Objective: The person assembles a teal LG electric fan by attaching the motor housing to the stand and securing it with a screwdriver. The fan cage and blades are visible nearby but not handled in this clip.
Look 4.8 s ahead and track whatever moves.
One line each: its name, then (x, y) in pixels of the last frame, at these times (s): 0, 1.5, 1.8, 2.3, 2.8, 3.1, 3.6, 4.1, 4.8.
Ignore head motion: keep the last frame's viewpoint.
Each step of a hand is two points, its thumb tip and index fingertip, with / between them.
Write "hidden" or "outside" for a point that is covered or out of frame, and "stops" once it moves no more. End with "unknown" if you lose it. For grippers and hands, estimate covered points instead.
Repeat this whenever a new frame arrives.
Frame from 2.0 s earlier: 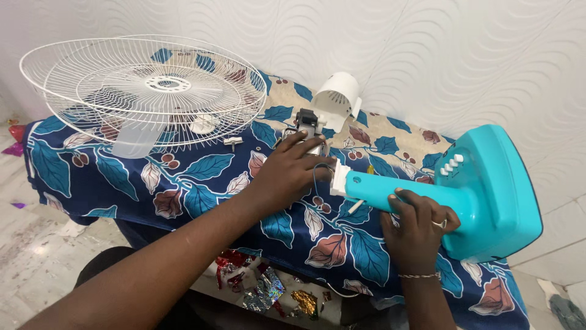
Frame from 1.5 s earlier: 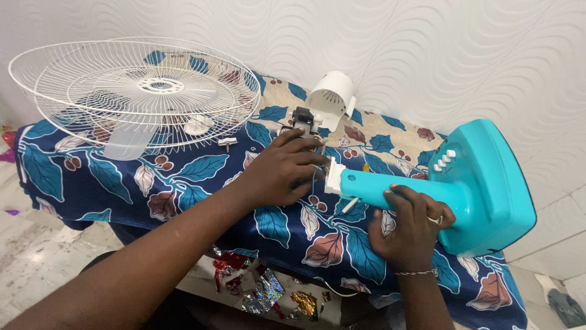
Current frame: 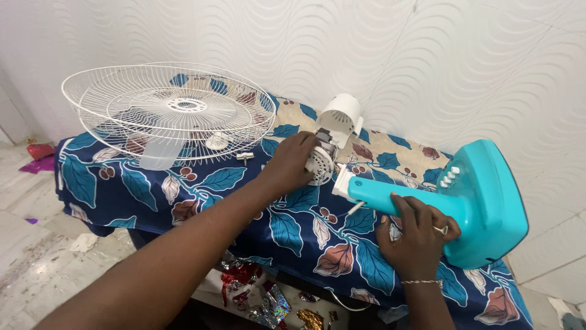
teal fan stand with base: (455, 207) (456, 208) (452, 205) (452, 208) (445, 204) (449, 207) (451, 204) (470, 190) (464, 189)
fan motor with white perforated plate: (316, 160) (309, 171) (312, 164) (316, 165) (312, 164) (314, 165) (308, 168) (324, 143) (325, 144)
left hand: (312, 173)/(318, 144) (308, 172)/(314, 155) (318, 193)/(316, 147) (330, 208)/(311, 150) (331, 200)/(310, 147) (326, 196)/(314, 147) (302, 208)/(310, 145) (331, 140)/(333, 131) (342, 112)/(337, 126)
right hand: (384, 220)/(394, 198) (370, 221)/(389, 196) (366, 218)/(385, 194) (367, 218)/(386, 195) (359, 209)/(379, 183) (347, 212)/(354, 182) (356, 203)/(354, 180) (376, 182)/(377, 156) (371, 178)/(378, 153)

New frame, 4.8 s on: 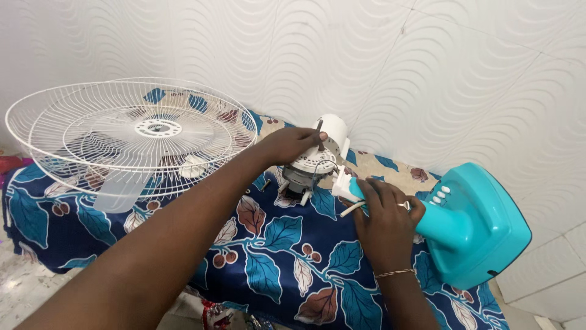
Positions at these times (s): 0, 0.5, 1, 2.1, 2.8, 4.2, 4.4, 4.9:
teal fan stand with base: (453, 225) (452, 237) (451, 238) (461, 239) (457, 238) (475, 250) (473, 262) (472, 260)
left hand: (326, 135)/(322, 147) (326, 134)/(320, 145) (326, 133)/(319, 139) (313, 136)/(313, 143) (339, 180)/(298, 134) (331, 175)/(294, 128) (331, 170)/(293, 129) (329, 170)/(293, 131)
right hand: (356, 207)/(362, 182) (349, 211)/(360, 192) (360, 209)/(384, 186) (354, 214)/(370, 181) (351, 210)/(368, 179) (373, 212)/(380, 182) (384, 204)/(378, 168) (361, 212)/(380, 176)

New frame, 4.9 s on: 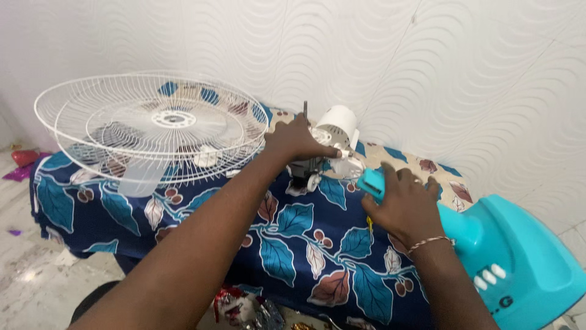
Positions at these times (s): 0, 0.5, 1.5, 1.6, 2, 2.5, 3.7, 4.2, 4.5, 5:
teal fan stand with base: (478, 243) (484, 235) (479, 227) (477, 224) (483, 222) (478, 218) (471, 214) (474, 216) (469, 213) (468, 206)
left hand: (338, 158)/(302, 121) (340, 165)/(306, 117) (341, 165)/(308, 119) stops
right hand: (369, 198)/(389, 164) (376, 206)/(383, 173) (376, 191)/(383, 168) (374, 189)/(380, 168) (384, 179)/(382, 160) (384, 162)/(378, 161) (374, 169)/(374, 171) (369, 168)/(380, 168) (360, 192)/(378, 171) (365, 193)/(377, 172)

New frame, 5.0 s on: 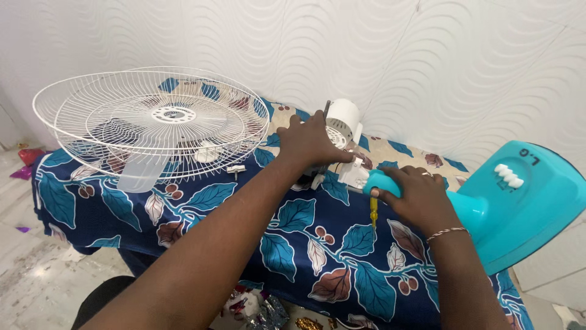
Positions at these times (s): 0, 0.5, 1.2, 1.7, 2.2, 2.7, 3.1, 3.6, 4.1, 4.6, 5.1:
teal fan stand with base: (481, 207) (479, 207) (484, 212) (489, 225) (486, 217) (490, 233) (481, 256) (477, 246) (478, 250) (481, 249) (481, 245)
fan motor with white perforated plate: (327, 145) (326, 146) (326, 146) (325, 146) (324, 146) (315, 147) (300, 178) (294, 193) (293, 206) (294, 200) (288, 202)
left hand: (352, 165)/(317, 121) (349, 164)/(313, 121) (349, 166)/(315, 121) (342, 169)/(317, 123) (341, 169)/(315, 122) (335, 180)/(308, 122) (323, 212)/(299, 169) (291, 231)/(290, 196) (341, 212)/(337, 175) (326, 221)/(331, 183) (322, 219)/(327, 179)
right hand: (372, 194)/(384, 171) (369, 195)/(380, 170) (368, 202)/(380, 176) (364, 206)/(379, 181) (362, 204)/(375, 178) (360, 203)/(372, 181) (367, 207)/(371, 191) (366, 215)/(365, 197) (365, 217)/(364, 200) (365, 222)/(365, 203) (363, 210)/(366, 196)

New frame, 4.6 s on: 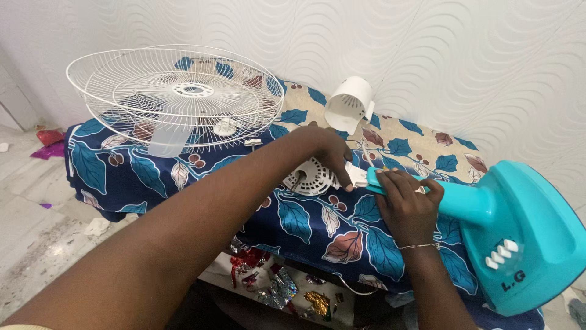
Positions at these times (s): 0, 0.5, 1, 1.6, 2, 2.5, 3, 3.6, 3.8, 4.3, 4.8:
teal fan stand with base: (490, 215) (491, 210) (479, 203) (483, 201) (478, 200) (470, 188) (476, 183) (477, 184) (479, 183) (476, 184) (482, 187)
left hand: (341, 192)/(345, 159) (338, 190)/(342, 154) (334, 186)/(334, 153) (341, 187)/(341, 152) (342, 185)/(341, 149) (344, 186)/(339, 151) (346, 181)/(344, 145) (347, 184)/(347, 144) (348, 186)/(347, 145) (352, 186)/(348, 149) (276, 150)/(282, 142)
right hand: (378, 193)/(380, 175) (377, 182)/(381, 167) (370, 179)/(371, 158) (419, 166)/(415, 168) (412, 165)/(412, 170) (407, 159)/(401, 161) (409, 158)/(407, 158) (418, 169)/(394, 169) (416, 165)/(389, 178) (394, 159)/(380, 163) (393, 162)/(383, 163)

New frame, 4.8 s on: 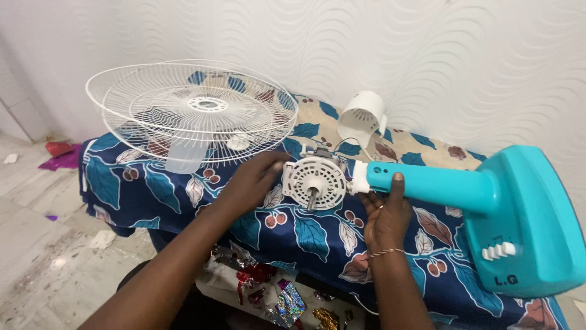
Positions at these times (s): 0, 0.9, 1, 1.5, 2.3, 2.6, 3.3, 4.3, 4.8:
fan motor with white perforated plate: (315, 181) (316, 180) (317, 180) (315, 178) (349, 161) (347, 163) (340, 159) stops
small metal screw: hidden hidden hidden hidden hidden hidden hidden (412, 128) (398, 141)
left hand: (281, 164)/(287, 156) (310, 174)/(320, 137) (305, 196)/(327, 157) (288, 183)/(301, 161) (327, 168)/(320, 161) (310, 164)/(326, 155) (305, 160)/(301, 155) (406, 137)/(413, 125) (397, 145)/(399, 136)
right hand: (400, 176)/(390, 176) (400, 175)/(386, 178) (401, 175)/(387, 176) (401, 172)/(385, 176) (423, 164)/(409, 167) (421, 164)/(408, 169) (417, 163)/(405, 167) (415, 160)/(402, 162) (415, 157)/(403, 161)

